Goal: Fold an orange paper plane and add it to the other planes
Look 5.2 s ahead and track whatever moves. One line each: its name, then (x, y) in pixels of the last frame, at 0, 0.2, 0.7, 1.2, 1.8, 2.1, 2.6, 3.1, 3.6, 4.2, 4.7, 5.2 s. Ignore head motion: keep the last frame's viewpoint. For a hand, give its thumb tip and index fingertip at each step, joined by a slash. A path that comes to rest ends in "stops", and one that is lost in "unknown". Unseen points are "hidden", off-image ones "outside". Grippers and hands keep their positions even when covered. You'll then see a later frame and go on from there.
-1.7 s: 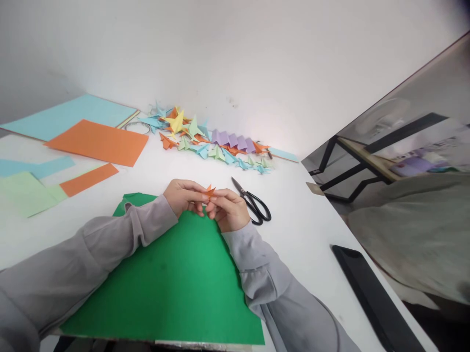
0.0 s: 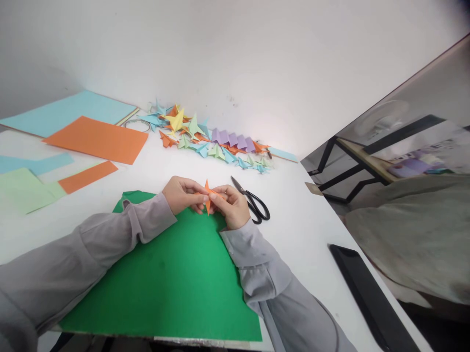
left hand: (214, 200)/(209, 196) (215, 200)/(212, 196) (213, 200)/(209, 185) (215, 194)/(207, 187) (213, 197)/(205, 188) (209, 194)/(204, 189) (213, 197)/(207, 189) (213, 196)/(210, 190) (208, 195)/(210, 191) (204, 192)/(208, 189) (211, 191)/(211, 186) (203, 190)/(208, 189)
right hand: (209, 195)/(212, 194) (211, 192)/(213, 201) (210, 192)/(212, 200) (212, 192)/(213, 201) (216, 187)/(213, 201) (213, 194)/(217, 188) (207, 198)/(208, 192) (213, 197)/(215, 192) (211, 197)/(214, 191) (214, 196)/(214, 189) stops

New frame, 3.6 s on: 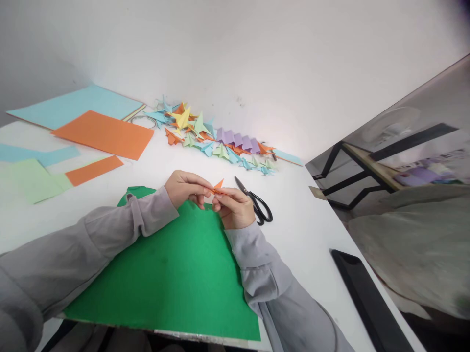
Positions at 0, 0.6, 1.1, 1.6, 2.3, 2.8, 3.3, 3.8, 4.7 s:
left hand: (211, 193)/(213, 189) (207, 189)/(212, 187) (214, 189)/(214, 184) (206, 188)/(211, 187) (211, 180)/(212, 191) (214, 180)/(210, 194) (214, 179)/(212, 194) (205, 169)/(210, 194) (211, 183)/(208, 189)

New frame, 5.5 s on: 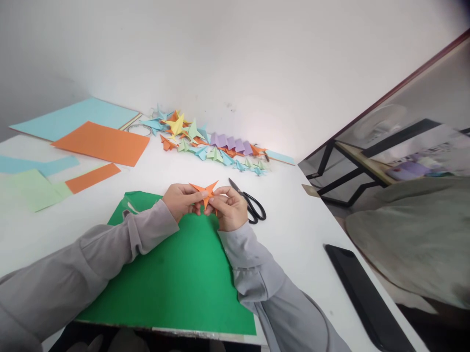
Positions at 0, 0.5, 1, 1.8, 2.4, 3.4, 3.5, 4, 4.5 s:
small orange folded paper plane: (206, 194) (205, 194) (208, 196) (209, 199) (212, 203) stops
right hand: (208, 198)/(214, 195) (210, 190)/(211, 194) (210, 195)/(213, 196) (205, 197)/(207, 197) (206, 199)/(208, 202) stops

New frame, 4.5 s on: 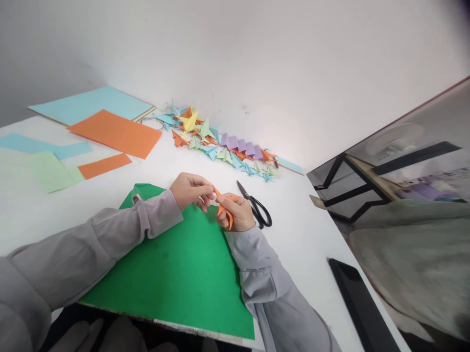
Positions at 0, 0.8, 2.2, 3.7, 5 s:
small orange folded paper plane: (224, 203) (223, 204) (221, 206) (215, 193) (212, 187)
left hand: (214, 190)/(215, 193) (215, 186)/(214, 193) (226, 196)/(213, 198) (223, 188)/(212, 197) (220, 186)/(212, 194)

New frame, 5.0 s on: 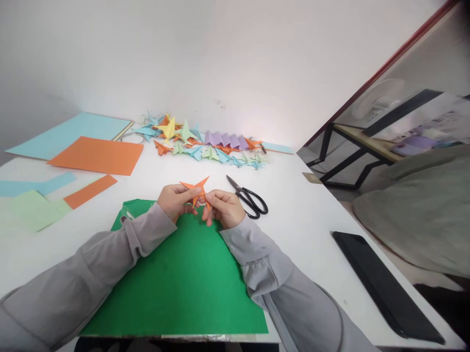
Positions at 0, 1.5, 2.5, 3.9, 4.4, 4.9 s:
left hand: (206, 189)/(202, 197) (198, 184)/(193, 173) (205, 195)/(208, 191) (205, 199)/(206, 191) (208, 198)/(206, 194) (207, 200)/(206, 200)
right hand: (205, 194)/(202, 203) (210, 189)/(208, 190) (207, 190)/(208, 192) (207, 200)/(207, 193) (206, 199)/(208, 194) (204, 203)/(209, 199)

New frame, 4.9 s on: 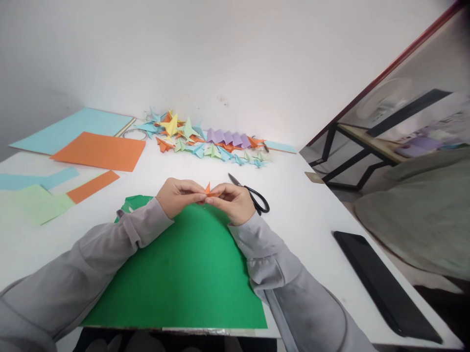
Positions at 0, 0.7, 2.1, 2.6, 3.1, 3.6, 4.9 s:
left hand: (208, 197)/(208, 197) (212, 190)/(208, 194) (207, 194)/(205, 196) (208, 195)/(203, 197) (211, 192)/(200, 193) (211, 190)/(205, 190) (211, 194)/(200, 191)
right hand: (205, 200)/(210, 196) (210, 188)/(212, 196) (207, 190)/(212, 195) (206, 191)/(212, 196) (208, 193)/(211, 194) (210, 191)/(213, 192) (207, 195)/(211, 188)

